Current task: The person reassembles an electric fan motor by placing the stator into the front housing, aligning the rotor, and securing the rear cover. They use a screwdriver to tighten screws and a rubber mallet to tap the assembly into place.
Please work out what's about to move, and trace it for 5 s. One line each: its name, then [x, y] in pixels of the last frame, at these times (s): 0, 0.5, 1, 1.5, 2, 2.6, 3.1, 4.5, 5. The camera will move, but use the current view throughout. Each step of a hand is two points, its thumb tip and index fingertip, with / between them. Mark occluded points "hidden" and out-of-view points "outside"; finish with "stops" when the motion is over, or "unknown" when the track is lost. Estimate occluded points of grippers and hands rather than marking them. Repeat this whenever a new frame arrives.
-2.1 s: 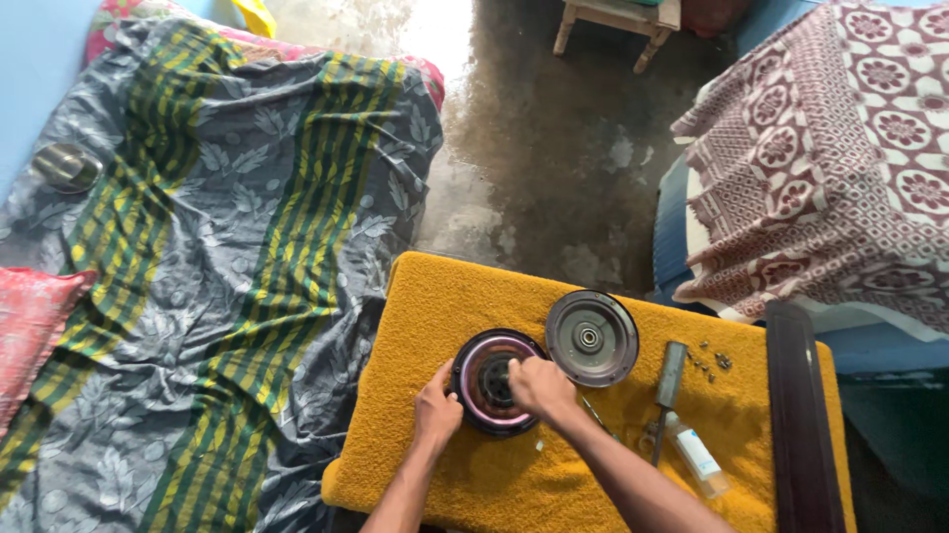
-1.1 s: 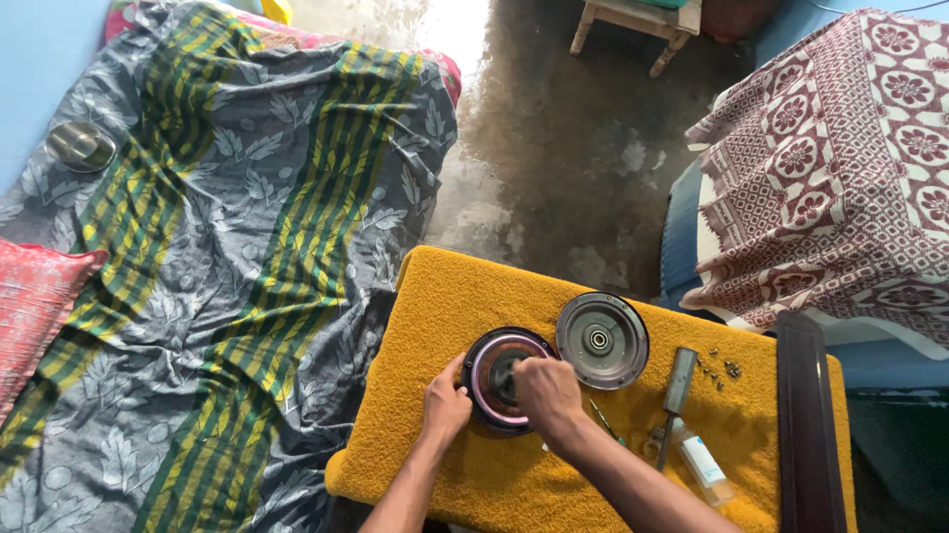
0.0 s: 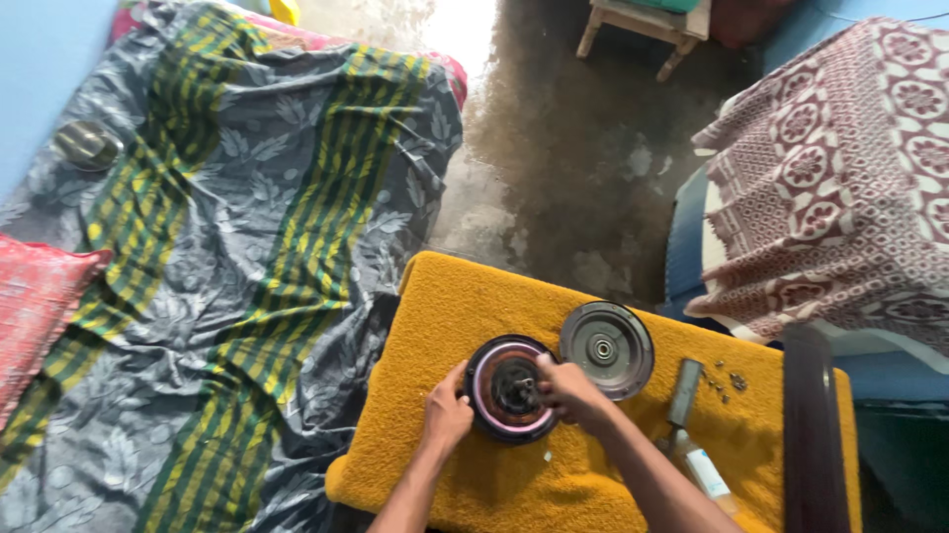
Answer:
round dark maroon motor cover: [605, 351] [600, 352] [600, 346] [630, 358] [677, 386] [686, 423] [605, 402] [534, 386] [524, 385]
left hand: [463, 397]/[461, 360] [461, 400]/[453, 374] [536, 386]/[523, 370] [528, 388]/[530, 373] [578, 342]/[603, 355] [641, 404]/[609, 363] [561, 371]/[535, 356] [498, 377]/[474, 364] [491, 359]/[466, 348]
right hand: [542, 355]/[550, 388] [618, 374]/[653, 372] [620, 367]/[619, 362] [648, 385]/[653, 376] [696, 397]/[696, 397] [712, 395]/[730, 360] [630, 382]/[617, 368] [566, 364]/[564, 353] [549, 352]/[549, 350]

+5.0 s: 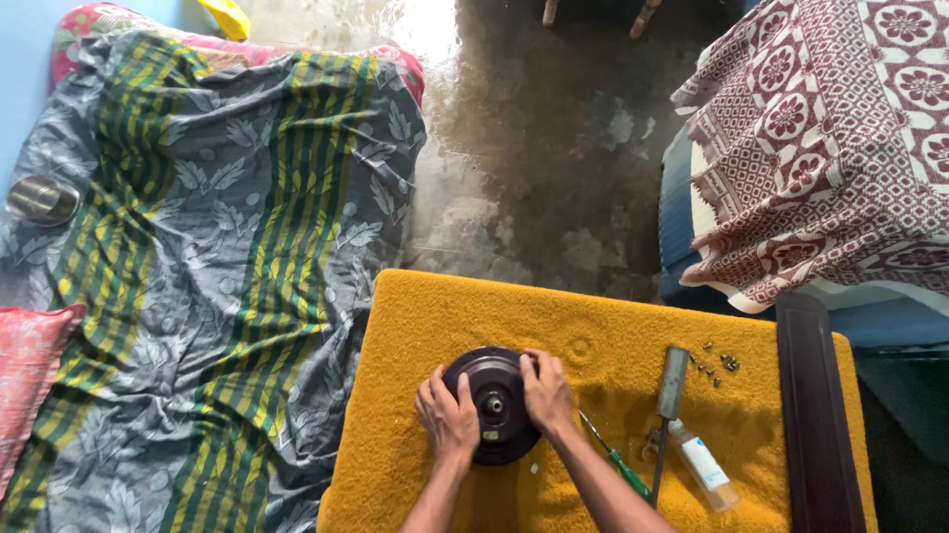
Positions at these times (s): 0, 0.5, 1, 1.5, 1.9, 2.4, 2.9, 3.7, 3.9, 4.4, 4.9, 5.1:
fan motor housing with copper-wound stator: [492, 409] [487, 399] [493, 404] [500, 417] [502, 429] [505, 430] [499, 425] [494, 414] stops
round dark maroon motor cover: [494, 404] [489, 398] [493, 401] [501, 426] [503, 438] [505, 425] [499, 420] [494, 406] stops
grey mallet with thin rod handle: [670, 397] [670, 397] [670, 397] [670, 397] [670, 397] [670, 397] [676, 394] [533, 407] [534, 406] [527, 405] [525, 403] [529, 397]
left hand: [463, 375]/[440, 365] [462, 368]/[442, 366] [469, 367]/[442, 358] [500, 443]/[465, 402] [504, 450]/[465, 412] [497, 410]/[475, 401] [487, 404]/[467, 402] [481, 387]/[458, 407] [484, 386]/[458, 409] [482, 390]/[458, 414] stops
right hand: [527, 358]/[529, 354] [520, 347]/[522, 360] [518, 355]/[523, 367] [516, 435]/[524, 380] [516, 445]/[525, 390] [557, 392]/[579, 372] [662, 394]/[683, 399] [542, 427]/[546, 385] stops

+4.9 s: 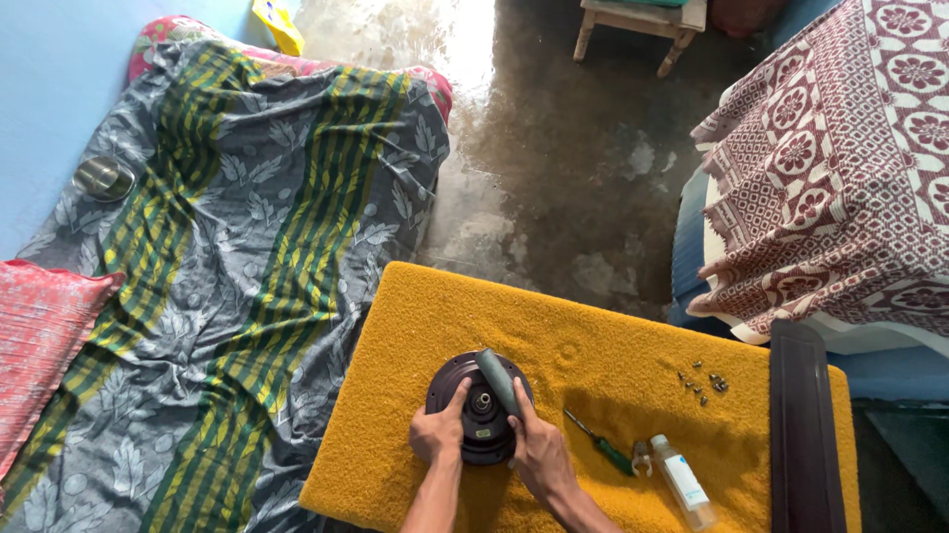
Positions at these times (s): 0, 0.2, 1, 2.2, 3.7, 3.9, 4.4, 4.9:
fan motor housing with copper-wound stator: [477, 412] [476, 413] [478, 412] [478, 417] [483, 414] [488, 415] [499, 424] [486, 417]
round dark maroon motor cover: [479, 406] [477, 408] [479, 406] [480, 411] [484, 410] [490, 413] [501, 419] [485, 420]
grey mallet with thin rod handle: [503, 391] [507, 385] [501, 392] [500, 386] [574, 397] [592, 397] stops
left hand: [469, 384]/[445, 410] [468, 385]/[446, 413] [469, 385]/[443, 411] [470, 387]/[444, 412] [468, 402]/[445, 407] [471, 413]/[456, 404] [456, 412]/[462, 405] [431, 381]/[456, 386]
right hand: [514, 417]/[521, 375] [517, 418]/[527, 374] [511, 422]/[518, 378] [511, 419]/[521, 374] [573, 424]/[595, 394] [538, 420]/[555, 396] [550, 398]/[543, 388] [526, 386]/[526, 375]

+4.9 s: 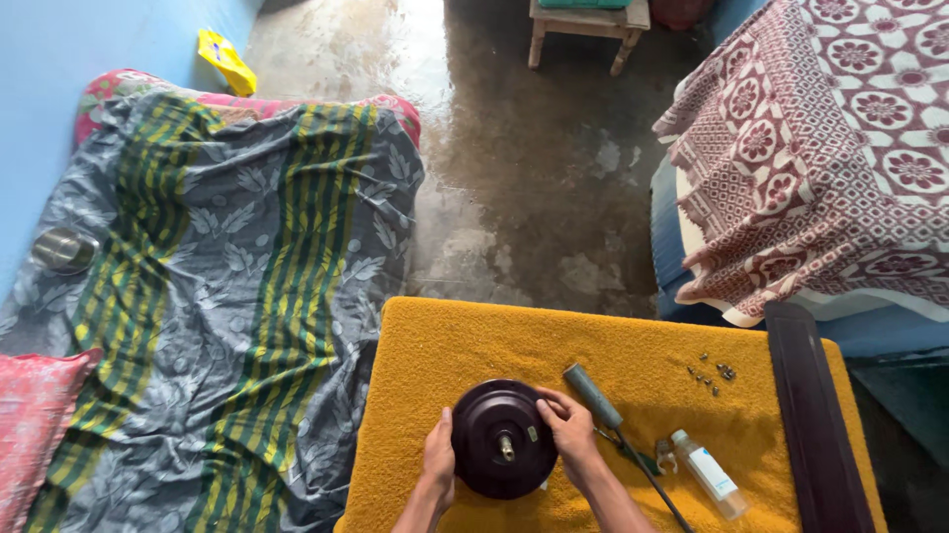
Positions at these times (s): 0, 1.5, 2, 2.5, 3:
round dark maroon motor cover: [504, 440] [507, 417] stops
left hand: [445, 409]/[469, 409] [466, 411]/[453, 406] [462, 410]/[457, 408] [459, 416]/[456, 414] [447, 398]/[453, 420]

